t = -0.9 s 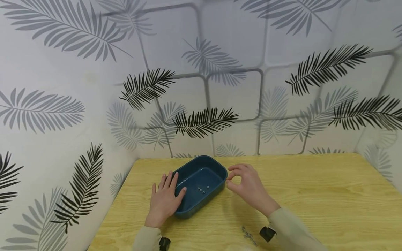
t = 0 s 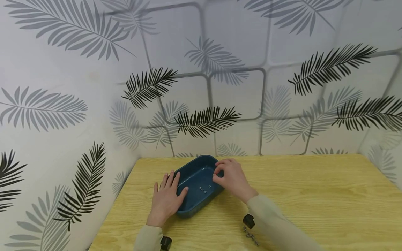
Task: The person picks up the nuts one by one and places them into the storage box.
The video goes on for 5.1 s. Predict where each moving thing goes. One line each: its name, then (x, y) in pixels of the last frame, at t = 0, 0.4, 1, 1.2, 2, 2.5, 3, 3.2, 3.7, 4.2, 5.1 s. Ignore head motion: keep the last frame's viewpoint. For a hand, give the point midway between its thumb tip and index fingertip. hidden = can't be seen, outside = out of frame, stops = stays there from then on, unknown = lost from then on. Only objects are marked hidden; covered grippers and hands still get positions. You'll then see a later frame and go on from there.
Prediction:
small silver nut: (214, 175) (210, 176) (207, 179) (206, 182) (207, 186) stops
right hand: (214, 172) (211, 173) (208, 176) (207, 177) (208, 178) (212, 178) (220, 179) (225, 181) (234, 185) (243, 190) (255, 202)

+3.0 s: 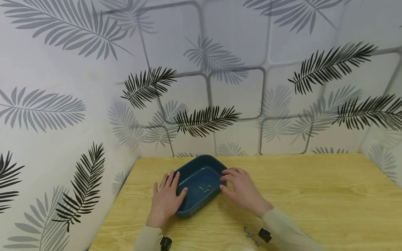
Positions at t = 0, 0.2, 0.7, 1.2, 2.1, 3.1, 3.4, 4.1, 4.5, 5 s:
right hand: (220, 179) (224, 181) (234, 185) (243, 190) (255, 202) (260, 223) stops

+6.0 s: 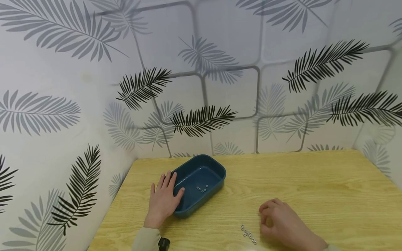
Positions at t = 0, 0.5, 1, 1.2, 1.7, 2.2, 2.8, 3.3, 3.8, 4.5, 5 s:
small silver nut: (261, 224) (255, 214) (248, 202) (244, 198) (237, 188) (230, 182) (221, 176) (215, 174) (209, 175) (203, 177) (201, 180)
right hand: (258, 218) (253, 208) (247, 197) (243, 193) (237, 185) (230, 178) (221, 174) (216, 172) (210, 173) (205, 173) (204, 176)

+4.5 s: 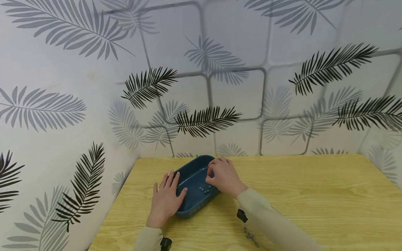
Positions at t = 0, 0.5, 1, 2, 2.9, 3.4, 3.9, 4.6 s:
small silver nut: (207, 178) (205, 181) (206, 183) (209, 189) stops
right hand: (209, 173) (207, 177) (205, 176) (214, 176) (225, 181) (235, 184) (241, 193) (250, 205)

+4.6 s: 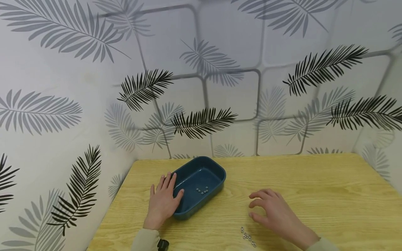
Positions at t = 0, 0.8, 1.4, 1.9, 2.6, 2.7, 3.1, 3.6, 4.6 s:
small silver nut: (254, 245) (254, 245) (254, 245) (254, 245) (254, 243) (254, 243) (255, 242) (255, 239) (251, 215)
right hand: (247, 205) (252, 220) (252, 231) (249, 234) (249, 235) (250, 235) (251, 234) (252, 232) (249, 210)

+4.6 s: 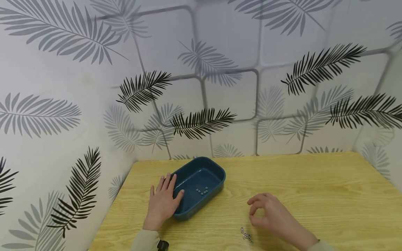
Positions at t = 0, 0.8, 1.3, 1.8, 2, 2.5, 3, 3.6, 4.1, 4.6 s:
small silver nut: (250, 215) (242, 199) (237, 192) (230, 186) (227, 184) (220, 180) (215, 178) (205, 178) (200, 183) hidden
right hand: (248, 210) (241, 195) (235, 188) (229, 182) (226, 180) (220, 178) (215, 176) (207, 175) (203, 179) (201, 181)

